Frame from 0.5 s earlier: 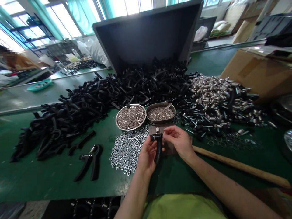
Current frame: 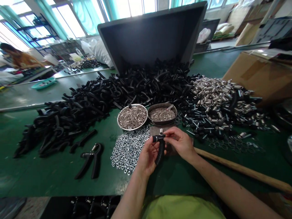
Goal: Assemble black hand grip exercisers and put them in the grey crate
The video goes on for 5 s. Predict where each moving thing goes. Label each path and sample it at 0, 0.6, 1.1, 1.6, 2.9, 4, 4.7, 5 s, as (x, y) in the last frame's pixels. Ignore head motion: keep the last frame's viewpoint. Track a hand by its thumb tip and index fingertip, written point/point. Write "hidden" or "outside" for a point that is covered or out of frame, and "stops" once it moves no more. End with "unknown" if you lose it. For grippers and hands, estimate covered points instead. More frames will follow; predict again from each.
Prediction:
wooden-handled hammer: (237, 166) (237, 166) (237, 164) (209, 142) (234, 168) stops
black hand grip exerciser: (161, 147) (166, 148) (166, 148) (167, 147) (179, 153) (167, 157) (167, 162) (169, 158)
black hooked grip handle: hidden hidden hidden hidden (73, 137) (155, 152) (157, 162) (161, 156)
left hand: (153, 136)/(161, 138) (170, 157)/(168, 138) (169, 157)/(165, 143) (170, 157)/(164, 143) (83, 130)/(83, 133) (173, 159)/(162, 143) (174, 170)/(158, 144) (174, 164)/(165, 140)
right hand: (164, 137)/(163, 134) (171, 142)/(167, 142) (209, 154)/(209, 153) (196, 146)/(187, 135) (174, 143)/(173, 143) (174, 155)/(170, 152) (163, 153)/(166, 157) (165, 147)/(166, 148)

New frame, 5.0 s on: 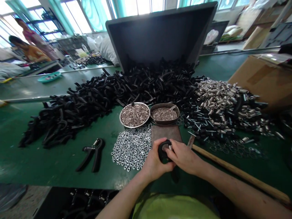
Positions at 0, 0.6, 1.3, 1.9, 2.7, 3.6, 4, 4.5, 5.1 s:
wooden-handled hammer: (235, 170) (235, 170) (235, 170) (221, 158) (204, 144) (197, 162) (236, 176) (230, 157) (230, 157)
black hand grip exerciser: (170, 157) (162, 148) (162, 148) (164, 148) (165, 147) (163, 146) (155, 140) (165, 146) (162, 147)
black hooked grip handle: (162, 155) (155, 148) (155, 148) (157, 145) (158, 143) (156, 143) (155, 142) (168, 149) (169, 149)
left hand: (174, 163)/(166, 139) (137, 120)/(137, 120) (145, 130)/(143, 132) (159, 143)/(160, 138) (162, 144)/(164, 143) (158, 147)/(156, 145) (158, 139)/(157, 134) (165, 134)/(167, 131) (160, 115)/(161, 114)
right hand: (166, 146)/(167, 147) (141, 117)/(141, 118) (165, 126)/(163, 127) (166, 133)/(160, 131) (194, 140)/(187, 134) (180, 152)/(174, 143) (206, 160)/(203, 151) (173, 117)/(172, 120) (168, 111)/(166, 113)

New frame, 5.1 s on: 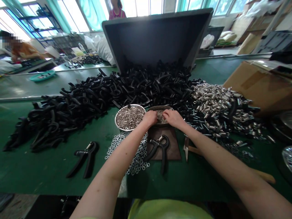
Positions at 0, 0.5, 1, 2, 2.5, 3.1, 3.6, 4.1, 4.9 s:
wooden-handled hammer: (224, 161) (224, 161) (224, 161) (225, 163) (199, 140) (190, 148) (203, 154) (196, 162) (207, 165)
black hand grip exerciser: (158, 151) (158, 151) (158, 151) (161, 151) (162, 150) (163, 150) (162, 150) (162, 152) (122, 148)
black hooked grip handle: (164, 153) (164, 154) (164, 153) (164, 153) (166, 151) (166, 151) (166, 151) (167, 152) (132, 145)
left hand: (156, 118)/(157, 117) (152, 124)/(152, 123) (150, 139)/(148, 140) (162, 146)/(161, 146) (162, 144)/(161, 144) (161, 143)/(161, 143) (159, 149)/(155, 141) (156, 153)/(156, 151) (123, 146)/(121, 146)
right hand: (164, 114)/(162, 116) (165, 136)/(165, 136) (164, 135)/(163, 136) (204, 157)/(205, 154) (190, 140)/(184, 127) (181, 141)/(175, 133) (195, 150)/(187, 134) (186, 156)/(177, 142) (196, 159)/(192, 146)

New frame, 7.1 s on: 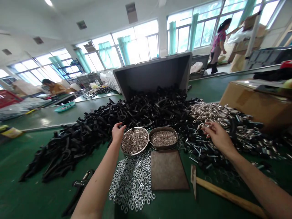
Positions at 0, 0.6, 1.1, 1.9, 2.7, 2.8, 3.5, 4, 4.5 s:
black plastic grip handle: hidden (156, 118) (135, 117) (140, 163) (155, 201) (156, 202) (173, 202) (164, 206) (175, 198)
black plastic grip handle: (120, 127) (114, 142) stops
silver coil spring: (204, 127) (191, 143) (191, 148) (172, 174) (168, 192) (170, 191) (176, 186) (170, 181) (179, 177)
left hand: (129, 124)/(128, 123) (159, 121)/(157, 120) (129, 115)/(129, 117) (138, 166)/(142, 165) (168, 194)/(165, 188) (168, 194)/(166, 188) (187, 196)/(179, 194) (173, 194)/(171, 198) (174, 177)/(183, 191)
right hand: (204, 127)/(203, 124) (188, 145)/(186, 142) (189, 150)/(188, 147) (171, 180)/(168, 172) (169, 193)/(168, 192) (170, 188)/(169, 184) (177, 185)/(170, 185) (218, 179)/(216, 181) (181, 183)/(180, 187)

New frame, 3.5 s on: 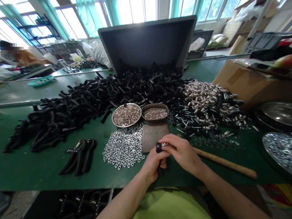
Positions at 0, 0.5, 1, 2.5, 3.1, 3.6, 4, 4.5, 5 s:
black plastic grip handle: (159, 157) (152, 160) (162, 154) (151, 152) (147, 149) (145, 148) (146, 140) (152, 142) (152, 143)
silver coil spring: (164, 145) (159, 143) (167, 140) (148, 135) (143, 134) (143, 134) (148, 129) (154, 135) (154, 135)
left hand: (171, 152)/(165, 152) (160, 151)/(158, 155) (163, 140)/(169, 150) (149, 139)/(151, 143) (148, 138)/(149, 142) (146, 137)/(147, 141) (155, 143)/(144, 135) (156, 147)/(151, 137) (155, 145)/(151, 137)
right hand: (164, 144)/(158, 144) (197, 142)/(196, 144) (168, 143)/(166, 146) (153, 144)/(154, 142) (155, 141)/(153, 139) (153, 146)/(150, 138) (152, 133)/(151, 142) (134, 114)/(133, 114) (131, 113)/(129, 112)

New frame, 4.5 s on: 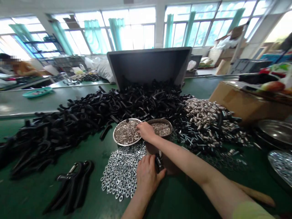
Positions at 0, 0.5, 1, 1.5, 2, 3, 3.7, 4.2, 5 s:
wooden-handled hammer: (237, 187) (237, 187) (237, 187) (237, 187) (237, 187) (237, 187) (237, 187) (222, 182) (194, 162)
black plastic grip handle: (158, 163) (158, 165) (157, 163) (156, 165) (160, 164) (152, 167) (156, 161) (159, 165) (158, 164)
silver coil spring: (160, 155) (160, 155) (160, 155) (160, 154) (161, 154) (153, 151) (160, 155) (165, 157) (165, 157)
adjustment screw with black knob: (160, 165) (160, 165) (159, 165) hidden hidden (146, 156) (155, 163) (161, 168) (161, 167)
left hand: (163, 169)/(157, 157) (162, 168)/(157, 158) (164, 171)/(157, 158) (163, 170)/(155, 159) (165, 173)/(159, 153) (143, 152)/(153, 159) (165, 165)/(162, 152) (164, 176)/(159, 158) (164, 176)/(158, 159)
right hand: (138, 131)/(137, 131) (135, 130)/(133, 128) (156, 146)/(153, 149) (156, 160)/(154, 161) (159, 134)/(158, 133) (163, 149)/(163, 146) (163, 157)/(160, 157) (184, 165)/(182, 158) (188, 163)/(178, 155)

